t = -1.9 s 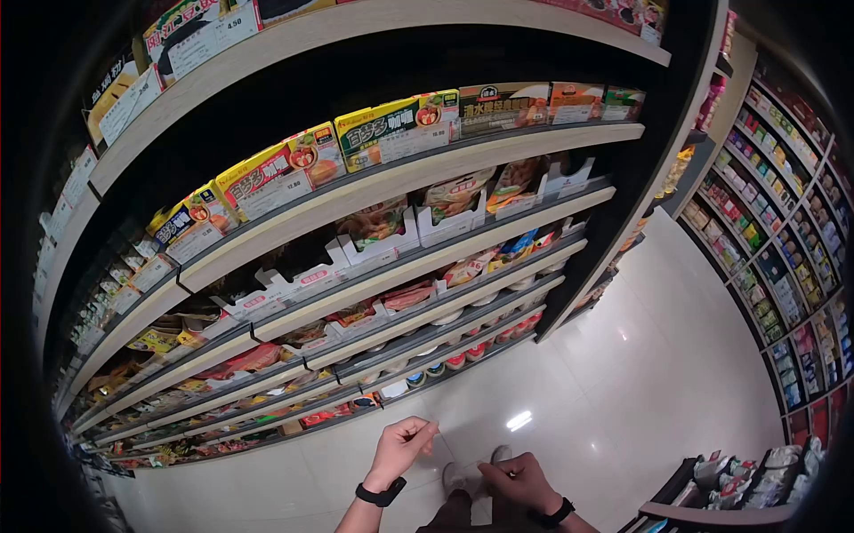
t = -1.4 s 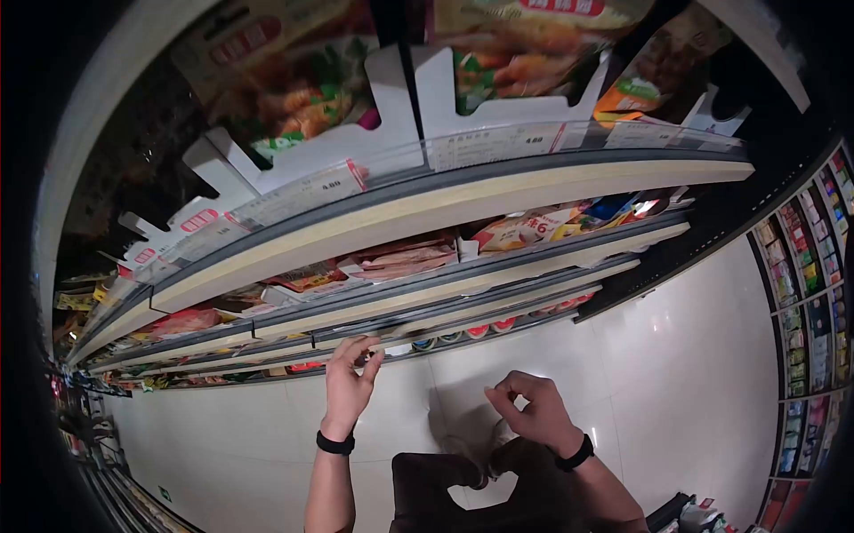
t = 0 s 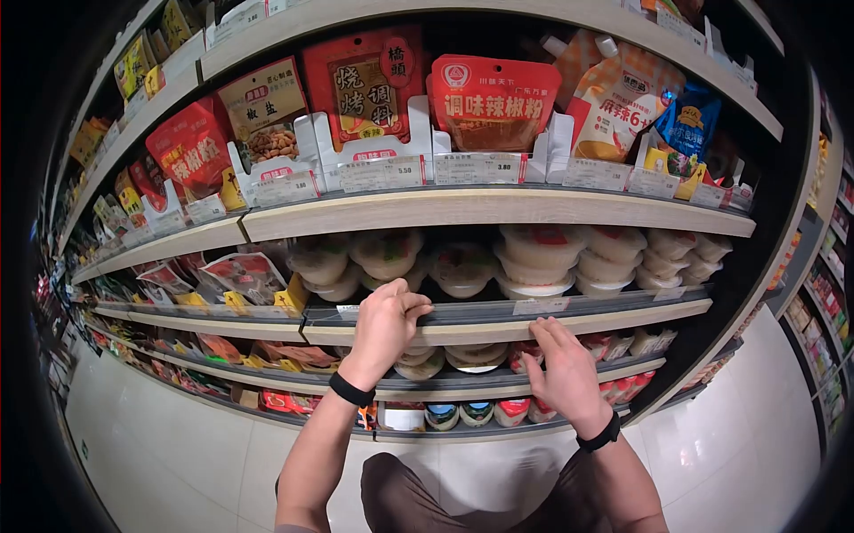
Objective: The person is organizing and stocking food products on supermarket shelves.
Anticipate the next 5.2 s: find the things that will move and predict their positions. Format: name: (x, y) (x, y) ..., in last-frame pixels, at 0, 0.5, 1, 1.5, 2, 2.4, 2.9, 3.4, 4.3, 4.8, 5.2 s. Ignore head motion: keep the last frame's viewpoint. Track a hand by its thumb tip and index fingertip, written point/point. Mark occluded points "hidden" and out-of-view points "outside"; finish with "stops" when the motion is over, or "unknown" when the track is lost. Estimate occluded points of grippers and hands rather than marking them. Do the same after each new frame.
left hand: (426, 307)/(425, 298) (449, 289)/(446, 290) (437, 302)/(447, 292) (436, 302)/(450, 291) (436, 309)/(427, 304) stops
right hand: (531, 358)/(539, 325) (529, 374)/(538, 327) (529, 379)/(541, 329) (528, 380)/(540, 330) (547, 333)/(552, 314) (582, 254)/(573, 264) (578, 256)/(577, 261) (577, 256)/(575, 259) (579, 256)/(576, 271) stops

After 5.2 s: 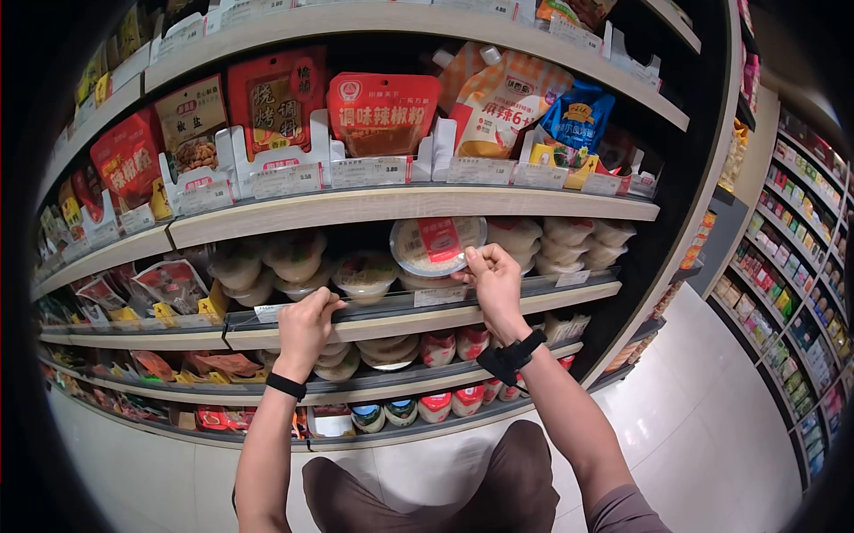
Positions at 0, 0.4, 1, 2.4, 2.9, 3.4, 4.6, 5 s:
right hand: (473, 246)/(471, 260) (471, 244)/(467, 249) (469, 290)/(467, 309) (478, 341)/(477, 335) (438, 348)/(457, 338) (443, 340)/(453, 342) (407, 342)/(404, 328) (408, 355)/(406, 364)

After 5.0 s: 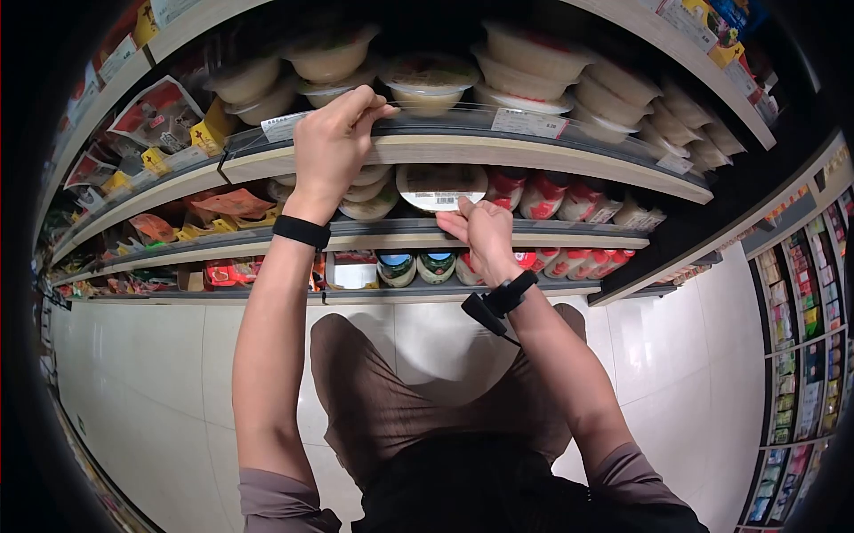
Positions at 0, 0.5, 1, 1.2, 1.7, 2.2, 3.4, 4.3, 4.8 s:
rice tub with green and white lid: (442, 185) (444, 191) (442, 200) (442, 219) (451, 236) (450, 237) (451, 238) (417, 332) (440, 267)
right hand: (464, 197)/(460, 209) (464, 208)/(456, 218) (465, 221)/(461, 231) (468, 242)/(463, 249) (480, 264)/(476, 269) (478, 268)/(474, 271) (480, 268)/(473, 268) (451, 332)/(451, 341) (482, 284)/(467, 285)

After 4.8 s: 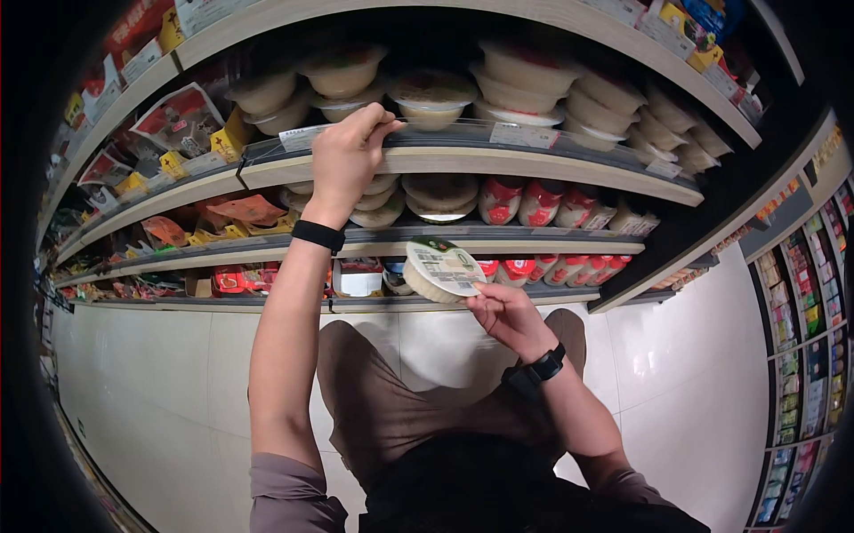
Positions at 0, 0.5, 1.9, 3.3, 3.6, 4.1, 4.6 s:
rice tub with green and white lid: (444, 269) (495, 257) (443, 185) stops
right hand: (484, 284)/(469, 286) (500, 292)/(474, 271) (459, 194)/(462, 199) (460, 199)/(458, 206) (446, 239)/(439, 239) (438, 378)/(434, 366) (475, 394)/(474, 385)

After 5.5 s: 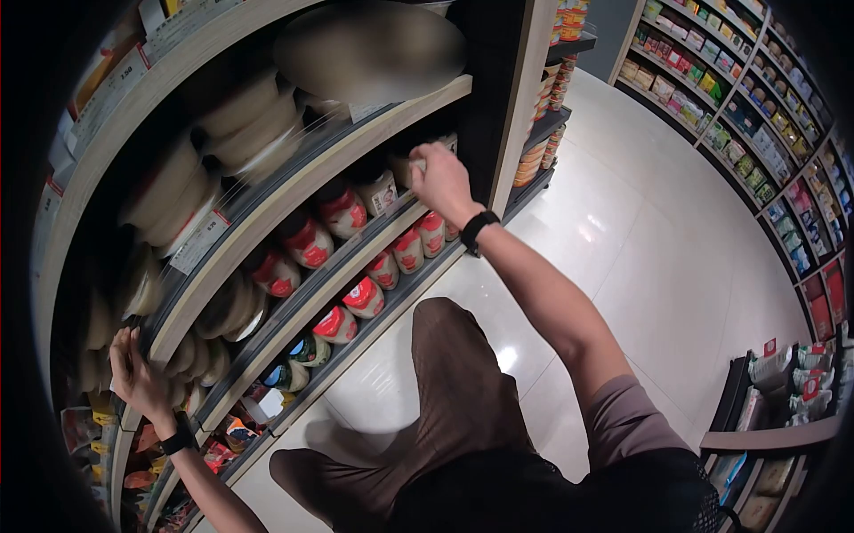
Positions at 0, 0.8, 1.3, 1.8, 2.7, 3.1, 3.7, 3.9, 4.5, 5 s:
small pale jar with dark lid: (408, 168) (411, 168) (411, 168) (419, 153) (410, 171) stops
left hand: (130, 338)/(127, 332) (131, 337)/(126, 332) (132, 338)/(128, 333) (132, 336)/(127, 334) (131, 336)/(126, 335) (132, 334)/(126, 335) (132, 337)/(126, 340) (131, 342)/(124, 344) (128, 350)/(125, 351) (126, 352)/(125, 357)
right hand: (412, 166)/(415, 162) (408, 164)/(422, 158) (411, 160)/(427, 154) (421, 138)/(445, 128) (409, 161)/(427, 159) (409, 156)/(421, 150) (385, 300)/(386, 287) (418, 357)/(414, 343) (413, 376)/(405, 351) (410, 377)/(402, 353)

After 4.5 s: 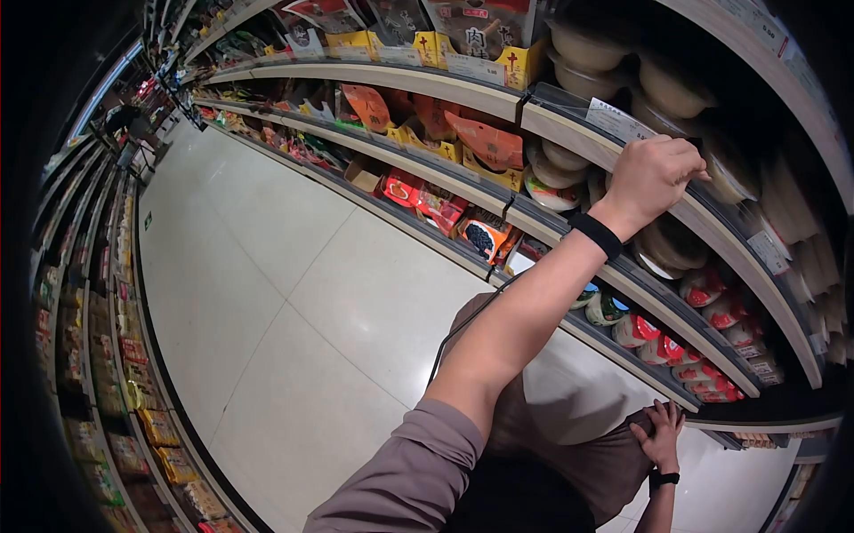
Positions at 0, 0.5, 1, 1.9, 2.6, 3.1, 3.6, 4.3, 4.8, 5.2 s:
red spicy dipping seasoning packet: (440, 208) (440, 208) (440, 208) (438, 202) (453, 264) (594, 370) (600, 380) (613, 361) stops
left hand: (697, 172)/(698, 168) (701, 172)/(695, 168) (695, 179)/(703, 167) (451, 214)/(442, 207) (451, 268)/(447, 269) (572, 436)/(576, 424) (578, 388)/(588, 346) (588, 367)/(600, 332) (587, 351)/(594, 314) (589, 352)/(597, 316)
right hand: (633, 429)/(646, 413) (631, 427)/(645, 411) (632, 429)/(646, 414) (572, 441)/(576, 423) (562, 407)/(564, 391) (596, 388)/(585, 372) (612, 397)/(603, 383) (606, 404)/(602, 396) (612, 402)/(606, 399) (614, 401)/(608, 396)

